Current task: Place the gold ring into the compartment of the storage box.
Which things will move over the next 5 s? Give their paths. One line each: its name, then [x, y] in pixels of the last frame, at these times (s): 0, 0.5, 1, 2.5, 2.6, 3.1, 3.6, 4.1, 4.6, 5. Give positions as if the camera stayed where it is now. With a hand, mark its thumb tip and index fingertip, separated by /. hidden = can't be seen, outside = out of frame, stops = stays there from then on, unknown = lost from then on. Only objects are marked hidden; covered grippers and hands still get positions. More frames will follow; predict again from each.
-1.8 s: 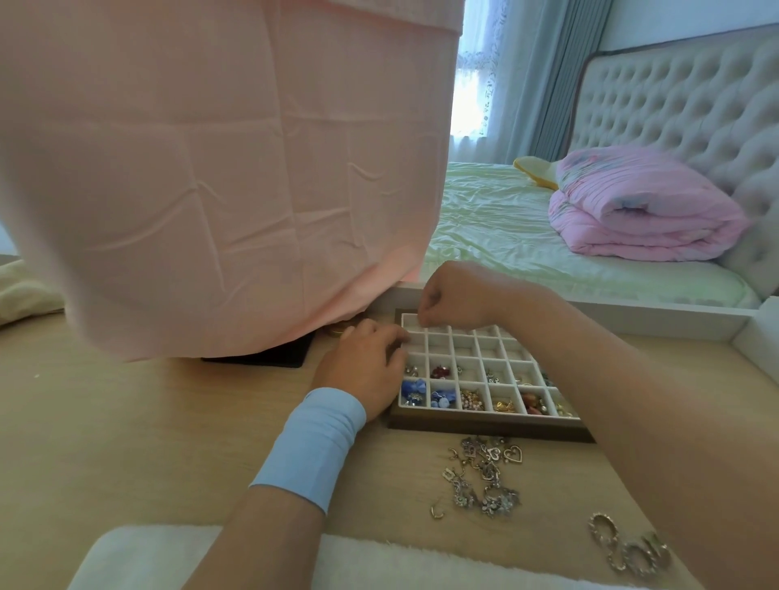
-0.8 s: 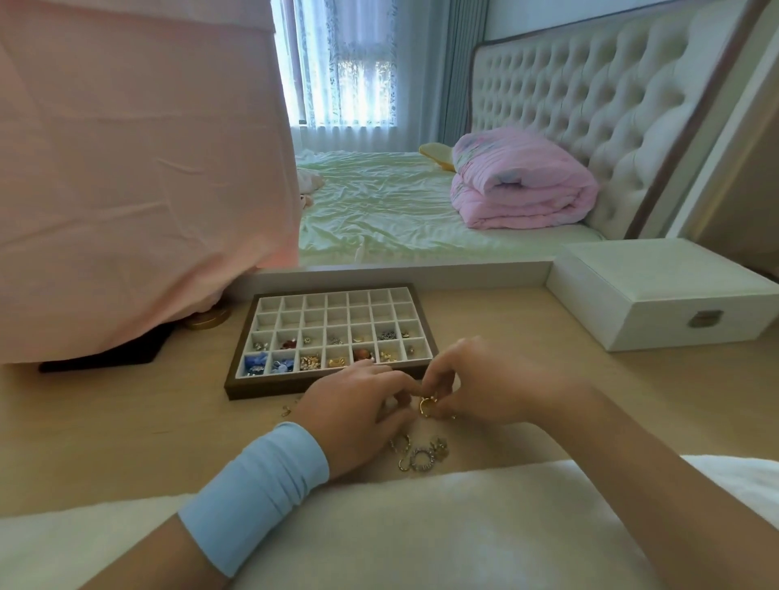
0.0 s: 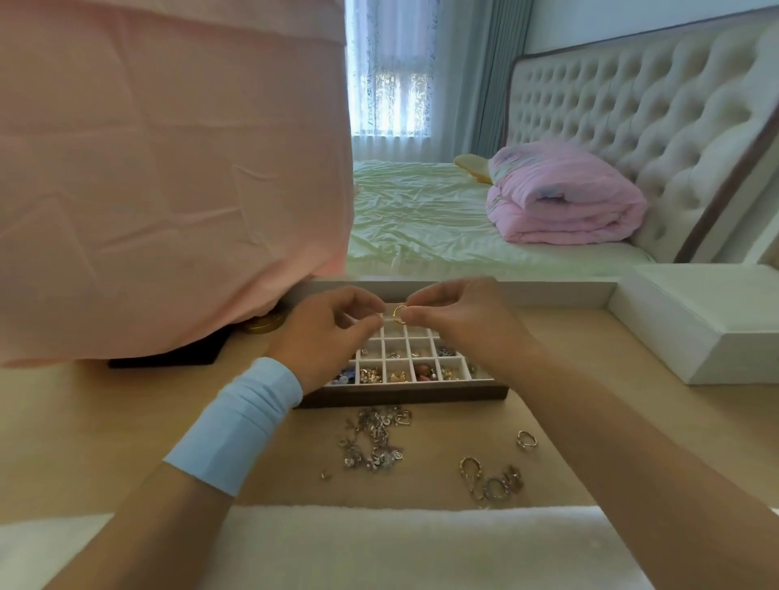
chunky gold ring: [399, 315] [343, 330] hidden [346, 334] stops
smooth silver ring: [526, 440] hidden hidden [486, 422] [472, 409] [436, 349] [357, 304] [361, 316] [365, 326] [367, 334]
left hand: [381, 316]/[387, 312] [304, 326]/[322, 311] [336, 337]/[341, 320] [486, 430]/[494, 413] [479, 420]/[480, 403] [435, 357]/[432, 352] [313, 301]/[323, 300] [342, 340]/[346, 321] [358, 332]/[364, 324] [464, 423]/[456, 418]
right hand: [398, 311]/[407, 308] [338, 318]/[342, 319] [339, 321]/[347, 334] [485, 428]/[489, 424] [472, 414]/[477, 411] [436, 357]/[435, 345] [355, 295]/[355, 294] [359, 324]/[360, 328] [385, 307]/[381, 314] [472, 452]/[469, 439]

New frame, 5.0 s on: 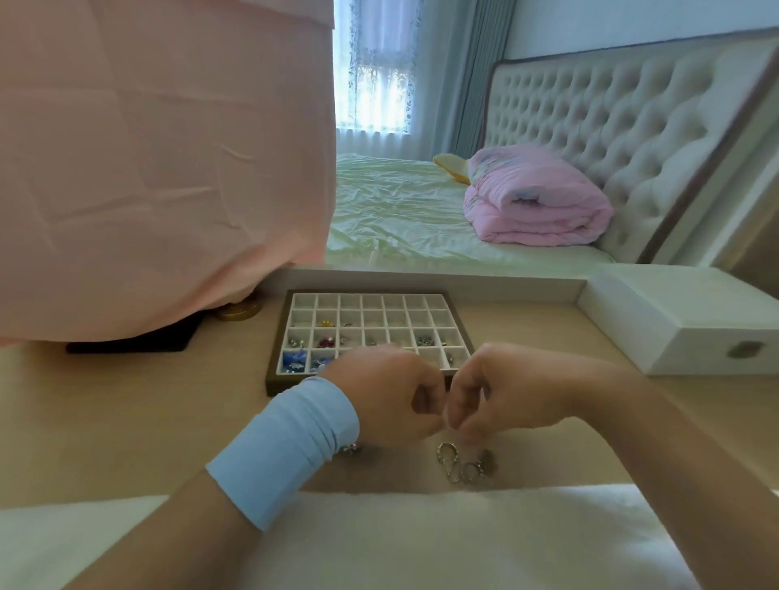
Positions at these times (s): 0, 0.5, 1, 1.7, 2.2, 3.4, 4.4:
textured silver hoop earring: [471, 472] [462, 444] [436, 387] [359, 302] hidden [373, 325] [373, 325]
gold open hoop earring: [447, 454] [447, 454] [447, 454] [447, 454] [447, 454] [412, 428] [389, 302]
left hand: [446, 411]/[437, 406] [440, 419]/[450, 419] [436, 379]/[434, 366] [305, 305]/[319, 298] [331, 333]/[333, 310] [408, 423]/[402, 407] [338, 332]/[343, 306]
right hand: [452, 439]/[450, 426] [452, 434]/[453, 431] [427, 378]/[432, 378] [359, 288]/[357, 296] [374, 310]/[374, 322] [408, 442]/[411, 421] [390, 297]/[390, 300]

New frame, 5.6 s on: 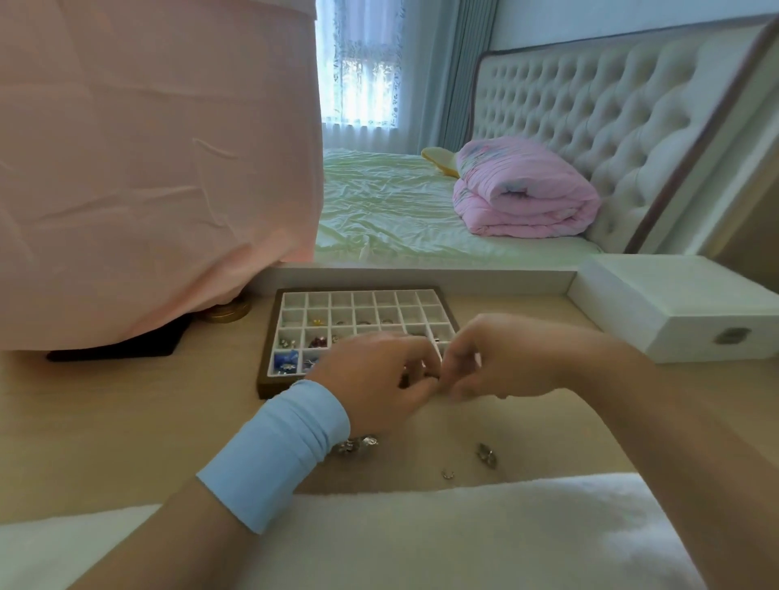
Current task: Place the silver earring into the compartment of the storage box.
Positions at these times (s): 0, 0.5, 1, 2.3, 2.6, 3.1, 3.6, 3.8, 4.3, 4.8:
dark silver earring: [487, 455] [461, 428] [434, 384] [410, 311] [410, 314] stops
small gold ornament earring: hidden hidden hidden [410, 418] [410, 418] [410, 418] [421, 414] [419, 391] [412, 356] [423, 312]
left hand: [438, 376]/[439, 373] [451, 447]/[455, 443] [440, 395]/[440, 376] [377, 354]/[376, 337] [376, 352]/[375, 337] [402, 370]/[416, 368] [417, 414]/[429, 413] [416, 399]/[418, 388] [409, 353]/[413, 349] [394, 361]/[397, 347]
right hand: [446, 394]/[444, 391] [462, 430]/[453, 424] [440, 388]/[443, 391] [411, 301]/[407, 307] [409, 306]/[405, 313] [419, 327]/[416, 328] [423, 421]/[417, 408] [421, 398]/[417, 395] [415, 350]/[410, 347] [422, 306]/[419, 310]

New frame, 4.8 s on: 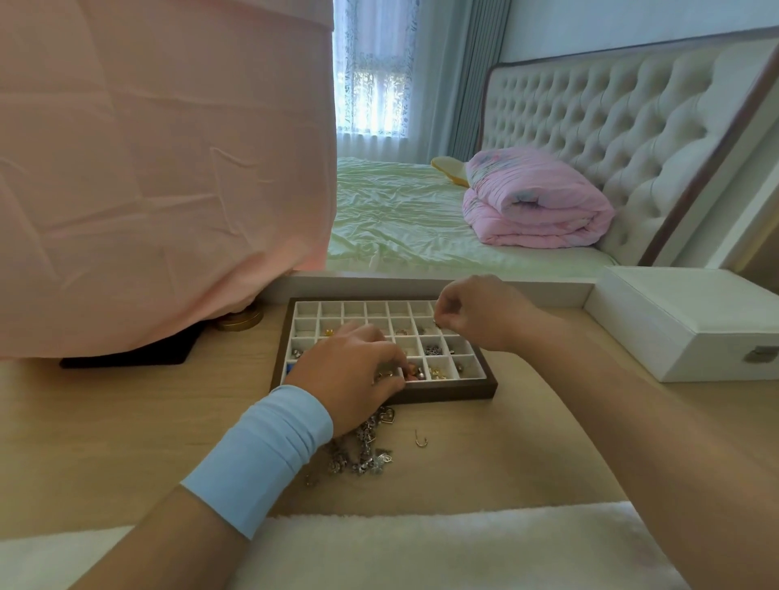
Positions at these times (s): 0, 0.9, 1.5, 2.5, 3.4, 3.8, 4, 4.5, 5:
thin hook earring: [420, 440] [431, 432] [439, 426] [420, 422] [450, 322] [441, 320] hidden hidden hidden
small thin hoop earring: [310, 482] [310, 482] [310, 482] [310, 482] [310, 482] [310, 482] [310, 482] [310, 482] [313, 463]
left hand: [408, 375]/[411, 359] [422, 406]/[441, 405] [431, 422]/[441, 422] [419, 414]/[427, 416] [445, 324]/[449, 314] [440, 325]/[445, 313] [415, 320]/[416, 316] [322, 486]/[308, 466] [320, 454]/[320, 451]
right hand: [436, 317]/[433, 321] [428, 329]/[425, 327] [438, 424]/[426, 424] [413, 434]/[415, 429] [448, 317]/[447, 323] [441, 316]/[446, 321] [426, 307]/[421, 314] [335, 432]/[320, 423] [330, 418]/[310, 415]

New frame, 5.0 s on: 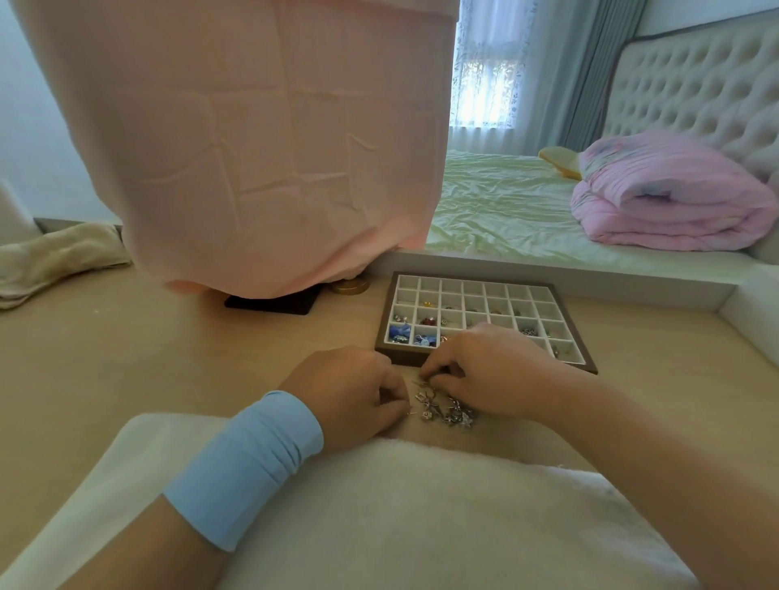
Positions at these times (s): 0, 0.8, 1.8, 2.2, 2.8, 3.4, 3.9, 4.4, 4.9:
small thin hoop earring: [408, 410] [519, 276] [546, 309] hidden hidden hidden hidden hidden hidden
small silver earring: hidden hidden hidden hidden [438, 383] [431, 384] [429, 361] [433, 327] [557, 286]
left hand: [417, 400]/[415, 400] [519, 267]/[521, 277] [528, 303]/[532, 296] [498, 313]/[504, 314] [427, 381]/[439, 375] [430, 378]/[435, 372] [427, 359]/[428, 369] [427, 333]/[432, 346] [546, 286]/[550, 279]
right hand: [427, 372]/[409, 369] [522, 280]/[522, 283] [548, 303]/[542, 308] [506, 296]/[503, 300] [450, 373]/[445, 374] [432, 377]/[424, 378] [430, 363]/[425, 361] [434, 332]/[435, 340] [559, 281]/[559, 286]

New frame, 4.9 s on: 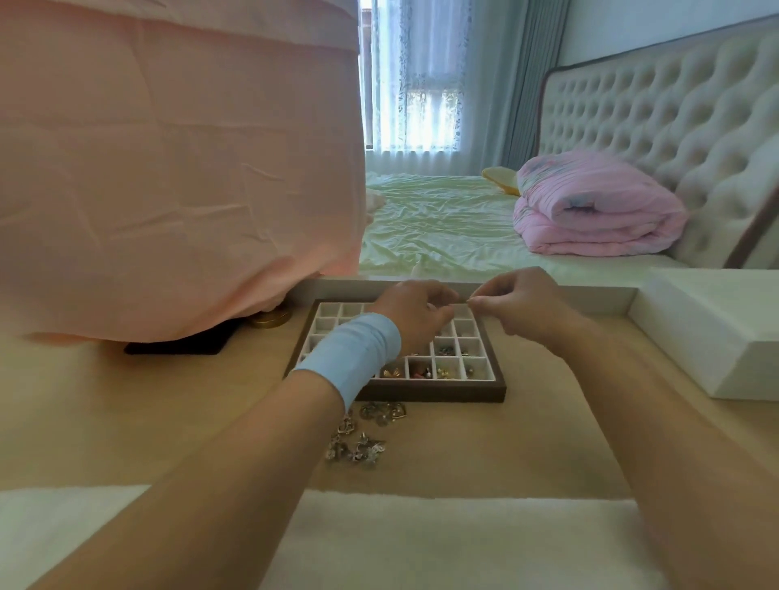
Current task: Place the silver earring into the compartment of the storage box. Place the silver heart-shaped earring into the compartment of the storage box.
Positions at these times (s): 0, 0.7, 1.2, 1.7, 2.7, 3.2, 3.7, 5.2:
small silver earring: [467, 303] [463, 324] hidden hidden hidden hidden hidden hidden
silver heart-shaped earring: hidden hidden hidden [352, 418] [346, 428] [338, 433] [349, 342] [457, 318]
left hand: [452, 304]/[460, 297] [456, 327]/[465, 320] [336, 384]/[337, 391] [323, 422]/[334, 418] [345, 413]/[358, 410] [325, 413]/[336, 413] [355, 351]/[348, 343] [443, 331]/[445, 321]
right hand: [468, 298]/[469, 302] [466, 315]/[460, 326] [347, 399]/[345, 405] [355, 404]/[358, 408] [343, 423]/[347, 422] [340, 432]/[340, 429] [352, 342]/[351, 347] [455, 311]/[451, 315]

